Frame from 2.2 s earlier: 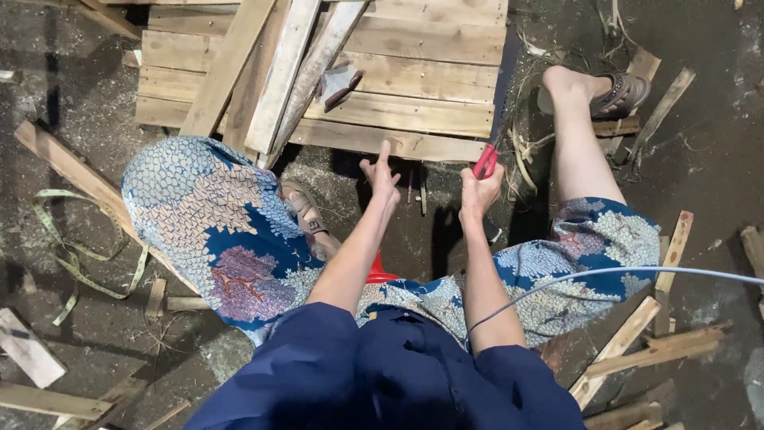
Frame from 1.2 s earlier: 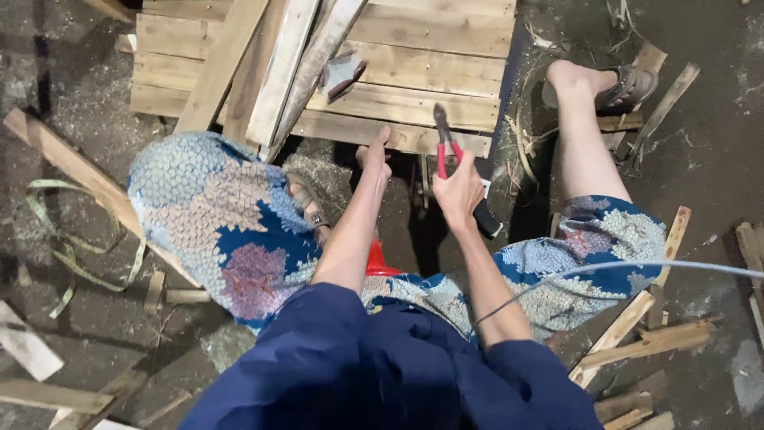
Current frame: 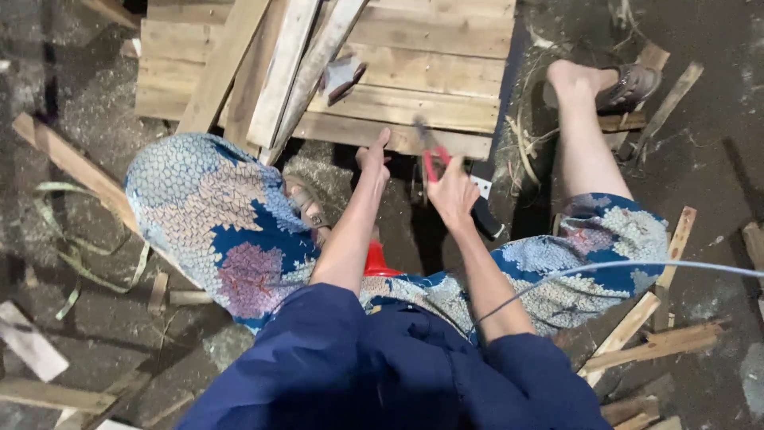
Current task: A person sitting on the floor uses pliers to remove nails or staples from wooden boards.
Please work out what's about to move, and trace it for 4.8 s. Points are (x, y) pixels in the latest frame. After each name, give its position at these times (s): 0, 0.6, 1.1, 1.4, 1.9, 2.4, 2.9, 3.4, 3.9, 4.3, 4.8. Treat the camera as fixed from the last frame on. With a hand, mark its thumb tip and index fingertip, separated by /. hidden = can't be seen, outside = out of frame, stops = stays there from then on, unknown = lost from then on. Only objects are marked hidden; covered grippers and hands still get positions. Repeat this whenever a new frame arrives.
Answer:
red-handled pliers: (430, 149) (462, 162) (480, 137) (485, 145) (480, 143) (398, 172) (419, 161) (443, 155) (436, 144) (450, 130) (441, 145)
left hand: (389, 131)/(377, 143) (388, 130)/(375, 142) (382, 133)/(355, 150) (417, 146)/(413, 135) (416, 136)/(414, 134) (352, 132)/(333, 131) (350, 134)/(329, 146) (371, 130)/(366, 143) stops
right hand: (427, 161)/(451, 169) (448, 156)/(465, 160) (452, 161)/(468, 169) (457, 160)/(470, 168) (452, 164)/(466, 170) (399, 181)/(422, 186) (407, 186)/(429, 182) (435, 188)/(453, 173) (437, 171)/(454, 165) (441, 163)/(463, 157) (435, 161)/(457, 162)

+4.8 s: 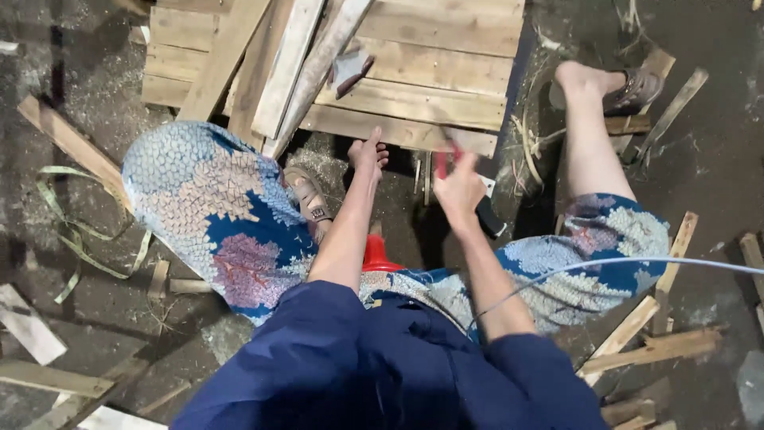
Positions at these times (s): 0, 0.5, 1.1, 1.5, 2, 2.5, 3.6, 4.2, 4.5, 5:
red-handled pliers: (445, 146) (485, 146) (490, 144) (470, 139) (466, 144) (460, 143) (467, 150) (405, 170) (397, 176) (398, 172)
left hand: (379, 128)/(372, 140) (376, 131)/(372, 141) (422, 154)/(419, 133) (425, 156)/(419, 131) (415, 134)/(414, 132) (411, 137)/(412, 132) (356, 129)/(339, 133) (362, 136)/(358, 143) stops
right hand: (439, 161)/(461, 163) (457, 158)/(471, 169) (463, 157)/(474, 167) (450, 164)/(465, 169) (449, 171)/(480, 152) (444, 170)/(469, 162) (443, 158)/(449, 154) (395, 186)/(397, 186) (397, 186)/(396, 188) (404, 182)/(399, 179)

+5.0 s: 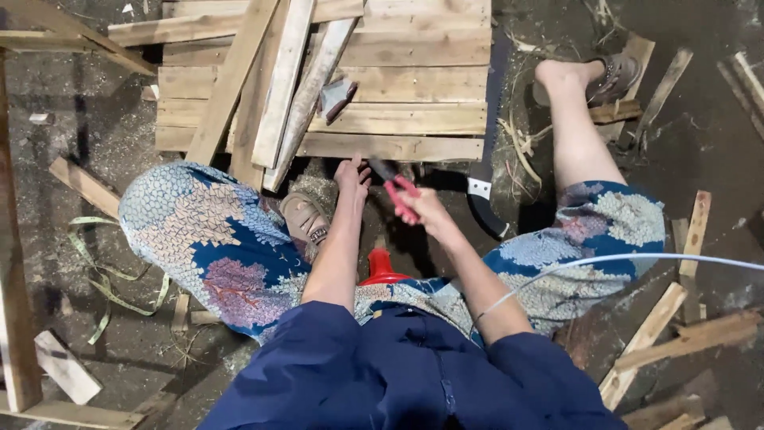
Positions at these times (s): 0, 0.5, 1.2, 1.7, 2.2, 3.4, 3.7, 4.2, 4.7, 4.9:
red-handled pliers: (395, 185) (407, 173) (421, 170) (433, 160) (428, 153) (458, 172) (465, 145) (475, 135) (475, 145) (460, 139)
left hand: (360, 153)/(357, 161) (359, 154)/(357, 162) (394, 153)/(395, 163) (372, 149)/(370, 159) (373, 149)/(370, 160) (370, 150)/(369, 158) (370, 152)/(368, 159) (368, 147)/(355, 158) (364, 148)/(354, 154) (364, 146)/(362, 152)
right hand: (401, 194)/(397, 192) (410, 186)/(406, 188) (424, 199)/(436, 180) (434, 190)/(448, 174) (425, 185)/(444, 170) (439, 163)/(464, 160) (440, 158)/(463, 157) (450, 161)/(468, 166) (449, 164)/(465, 169) (438, 168)/(453, 171)

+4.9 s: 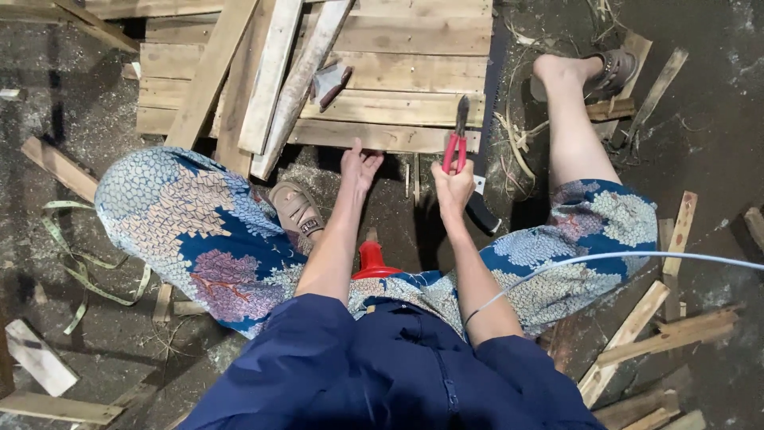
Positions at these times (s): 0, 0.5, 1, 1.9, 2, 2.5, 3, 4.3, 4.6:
red-handled pliers: (457, 135) (489, 135) (467, 126) (453, 122) (455, 121) (454, 122) (450, 123) (446, 120) (445, 118)
left hand: (358, 138)/(356, 144) (359, 138)/(357, 144) (348, 122)/(355, 127) stops
right hand: (434, 164)/(448, 167) (462, 149)/(480, 157) (442, 149)/(472, 139) (432, 150)/(451, 150) stops

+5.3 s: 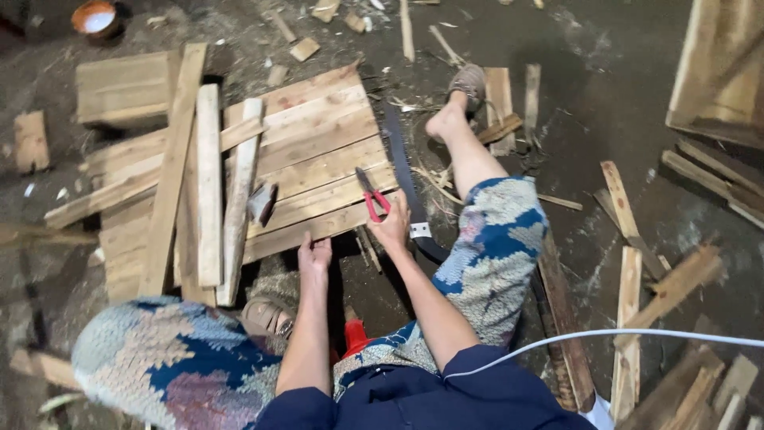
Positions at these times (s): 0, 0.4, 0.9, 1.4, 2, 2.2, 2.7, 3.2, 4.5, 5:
red-handled pliers: (371, 195) (370, 196) (373, 195) (375, 191) (371, 210) (372, 209) (363, 222) (370, 225) (368, 204) (405, 190)
left hand: (305, 227)/(309, 228) (303, 237)/(306, 238) (294, 246)/(295, 251) (294, 247)/(295, 250) (306, 234)/(307, 238) (306, 234)/(306, 239) (310, 235)/(311, 242) (308, 232)/(309, 240) (311, 236)/(310, 246) (312, 235)/(314, 239)
right hand: (370, 220)/(387, 211) (371, 224)/(388, 214) (373, 226)/(394, 204) (374, 220)/(389, 211) (380, 242)/(392, 221) (380, 238)/(392, 217) (373, 250)/(382, 234) (364, 238)/(375, 226) (358, 227)/(372, 215) (392, 209)/(410, 209)

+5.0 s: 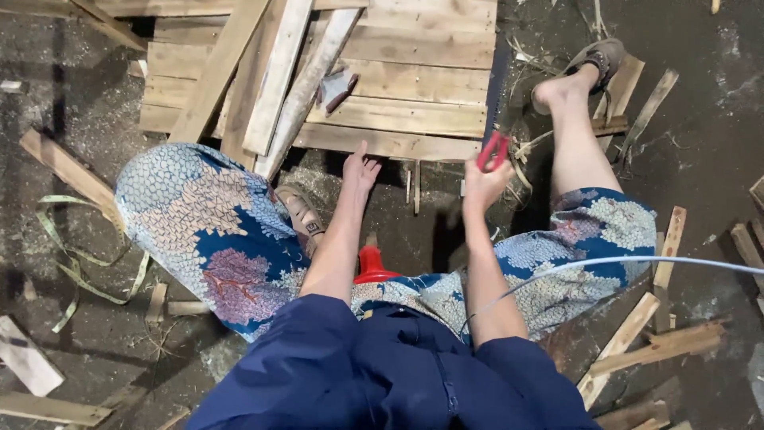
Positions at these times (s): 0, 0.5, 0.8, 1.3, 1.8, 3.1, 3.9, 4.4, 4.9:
red-handled pliers: (495, 145) (496, 145) (487, 145) (479, 148) (451, 158) (428, 143) (455, 138) (517, 135) (511, 146)
left hand: (364, 143)/(362, 149) (368, 142)/(364, 145) (375, 146)/(368, 147) (384, 147)/(374, 154) (383, 146)/(373, 154) (370, 145)/(363, 152) (368, 145)/(358, 153) (366, 148)/(355, 157) (371, 141)/(370, 147)
right hand: (471, 158)/(490, 166) (468, 157)/(480, 157) (463, 162)/(476, 166) (453, 172)/(472, 176) (441, 189)/(464, 171) (426, 173)/(447, 167) (436, 163)/(459, 149) (483, 149)/(504, 141) (488, 144)/(488, 149)

